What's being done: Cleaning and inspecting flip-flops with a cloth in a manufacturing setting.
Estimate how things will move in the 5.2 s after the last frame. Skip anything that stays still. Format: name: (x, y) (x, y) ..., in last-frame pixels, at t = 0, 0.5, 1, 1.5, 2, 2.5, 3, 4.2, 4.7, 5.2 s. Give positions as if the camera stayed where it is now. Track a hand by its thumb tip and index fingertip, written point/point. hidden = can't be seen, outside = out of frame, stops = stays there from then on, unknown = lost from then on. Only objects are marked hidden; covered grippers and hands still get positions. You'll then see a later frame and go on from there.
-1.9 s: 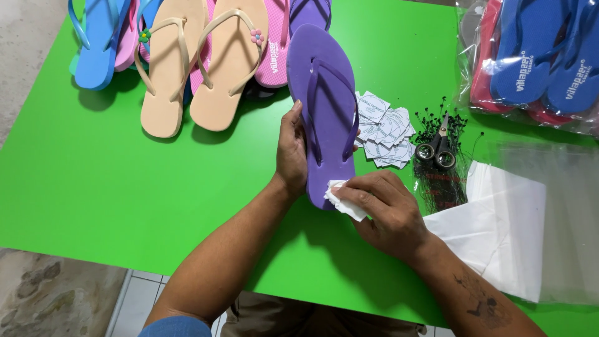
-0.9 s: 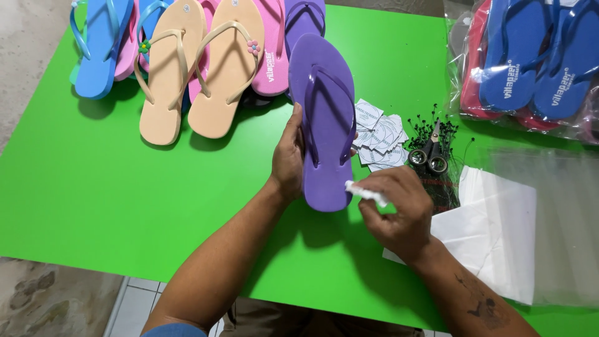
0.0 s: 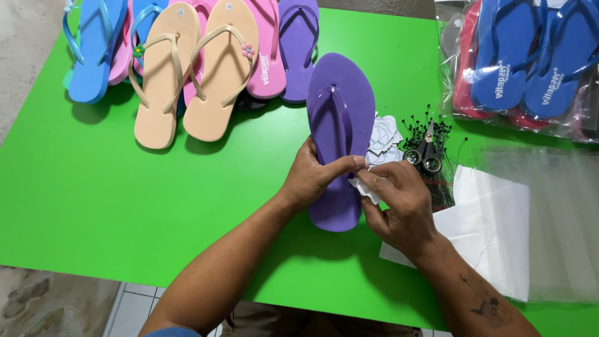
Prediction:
purple flip-flop: (340, 140) (367, 175) (358, 164) (353, 157) (357, 162) (348, 152) (362, 190) (342, 143) (315, 128) (310, 124)
small white cloth: (365, 187) (416, 156) (376, 170) (377, 181) (390, 162) (370, 182) (420, 151) (388, 183) (349, 190) (352, 206)
left hand: (363, 159)/(341, 145) (373, 209)/(375, 185) (367, 196)/(369, 171) (358, 182)/(357, 162) (366, 200)/(367, 175) (351, 175)/(351, 154) (359, 231)/(367, 209) (363, 176)/(353, 154) (349, 132)/(340, 127) (301, 112)/(330, 121)
right hand: (368, 187)/(357, 171) (418, 144)/(417, 136) (376, 167)/(371, 161) (369, 175)/(370, 173) (387, 159)/(384, 151) (366, 177)/(360, 174) (424, 143)/(417, 141) (392, 178)/(380, 179) (350, 187)/(344, 183) (353, 198)/(344, 197)

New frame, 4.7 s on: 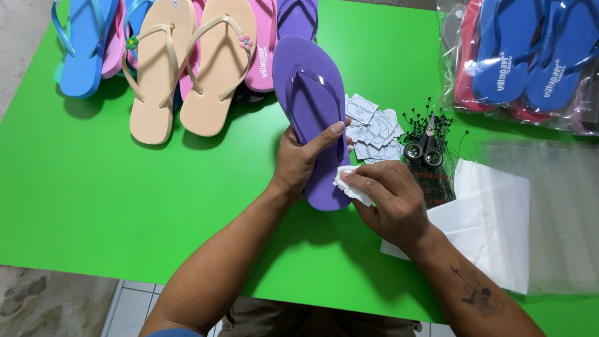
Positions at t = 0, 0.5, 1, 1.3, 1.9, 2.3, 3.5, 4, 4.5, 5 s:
purple flip-flop: (316, 122) (311, 118) (369, 158) (354, 145) (328, 125) (309, 117) (325, 130) (325, 132) (361, 138) (385, 175)
small white cloth: (351, 184) (353, 200) (383, 163) (362, 175) (344, 187) (335, 208) (334, 198) (349, 206) (440, 136) (457, 127)
left hand: (350, 126)/(341, 121) (302, 105)/(331, 114) (361, 147)/(396, 145) (329, 134)/(368, 135) (302, 120)/(339, 114) (288, 111)/(326, 110) (315, 126)/(348, 124) (307, 117)/(341, 127) (368, 159)/(366, 149) (381, 205)/(391, 189)
right hand: (352, 182)/(345, 178) (355, 192)/(346, 192) (382, 161)/(382, 150) (361, 168)/(359, 163) (352, 182)/(345, 180) (333, 204)/(331, 204) (333, 194)/(325, 187) (342, 201)/(338, 196) (433, 141)/(439, 142) (446, 127)/(458, 124)

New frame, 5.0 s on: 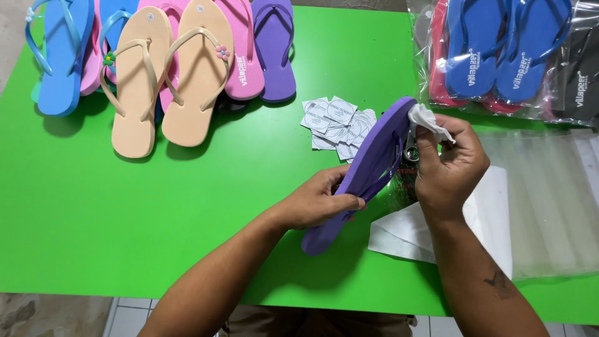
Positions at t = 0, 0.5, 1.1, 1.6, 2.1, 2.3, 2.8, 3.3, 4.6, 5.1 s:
purple flip-flop: (365, 173) (358, 177) (346, 164) (349, 164) (340, 154) (332, 152) (334, 155) (312, 147) (335, 186) (339, 186)
small white cloth: (429, 123) (373, 164) (415, 146) (374, 153) (374, 158) (401, 144) (407, 138) (402, 143) (394, 154) (383, 163)
left hand: (362, 203)/(371, 187) (359, 205)/(360, 197) (351, 150)/(363, 181) (342, 141)/(356, 190) (329, 134)/(357, 171) (350, 158)/(348, 157) (357, 167)/(345, 151) (313, 130)/(290, 122) (322, 162)/(304, 148) (319, 131)/(287, 114)
right hand: (418, 124)/(430, 120) (368, 162)/(367, 161) (409, 144)/(419, 147) (363, 159)/(373, 156) (363, 164)/(365, 160) (394, 150)/(399, 144) (411, 135)/(420, 132) (405, 139)/(410, 131) (400, 148)/(402, 145) (390, 158)/(388, 158)

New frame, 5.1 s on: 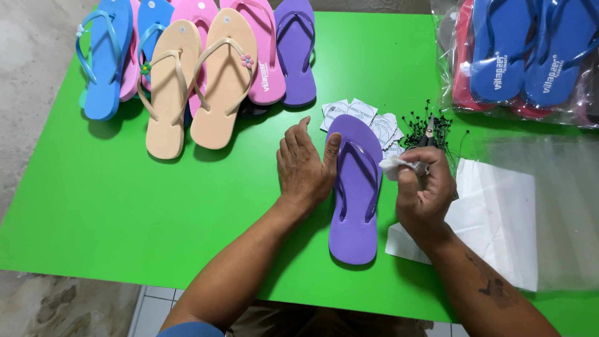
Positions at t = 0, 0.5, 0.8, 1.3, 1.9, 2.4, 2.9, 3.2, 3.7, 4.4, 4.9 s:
purple flip-flop: (296, 53) (296, 53) (296, 53) (296, 31) (317, 33) (333, 68) (385, 91) (393, 91) (404, 144) (376, 177) (357, 149)
small white cloth: (400, 168) (349, 200) (335, 201) (338, 200) (338, 201) (406, 112) (450, 75) (482, 67) (479, 71) (437, 84) (415, 93)
left hand: (337, 136)/(306, 119) (325, 127)/(304, 111) (318, 116)/(303, 96) (299, 53)/(303, 45) (307, 25)/(304, 39) (309, 65)/(313, 76) (365, 91)/(370, 117) (399, 127)/(385, 131) (385, 109)/(369, 74) (389, 128)/(392, 129) (365, 105)/(363, 104)
right hand: (408, 163)/(405, 163) (353, 198)/(345, 198) (340, 199)/(335, 198) (342, 201)/(341, 199) (341, 204)/(341, 200) (413, 112)/(417, 105) (461, 67)/(468, 60) (484, 62)/(506, 54) (471, 60)/(483, 57) (439, 75)/(444, 70) (418, 85)/(418, 79)

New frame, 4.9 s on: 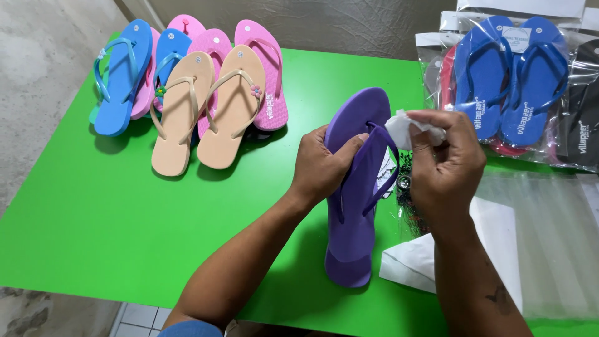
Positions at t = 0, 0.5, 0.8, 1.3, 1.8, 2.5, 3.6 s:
purple flip-flop: (358, 176) (349, 170) (338, 155) (342, 138) (324, 132) (355, 177) (341, 165)
small white cloth: (410, 130) (399, 138) (392, 139) (405, 134) (367, 156) (398, 138) (388, 150)
left hand: (366, 138)/(363, 137) (355, 128)/(353, 129) (334, 112)/(335, 111) (339, 107)/(349, 113) (311, 107)/(330, 103) (362, 126)/(364, 139) (331, 103)/(363, 123)
right hand: (413, 123)/(412, 119) (380, 136)/(382, 129) (381, 136)/(371, 153) (397, 129)/(378, 133) (348, 159)/(360, 144) (396, 131)/(401, 136) (389, 155)/(381, 130)

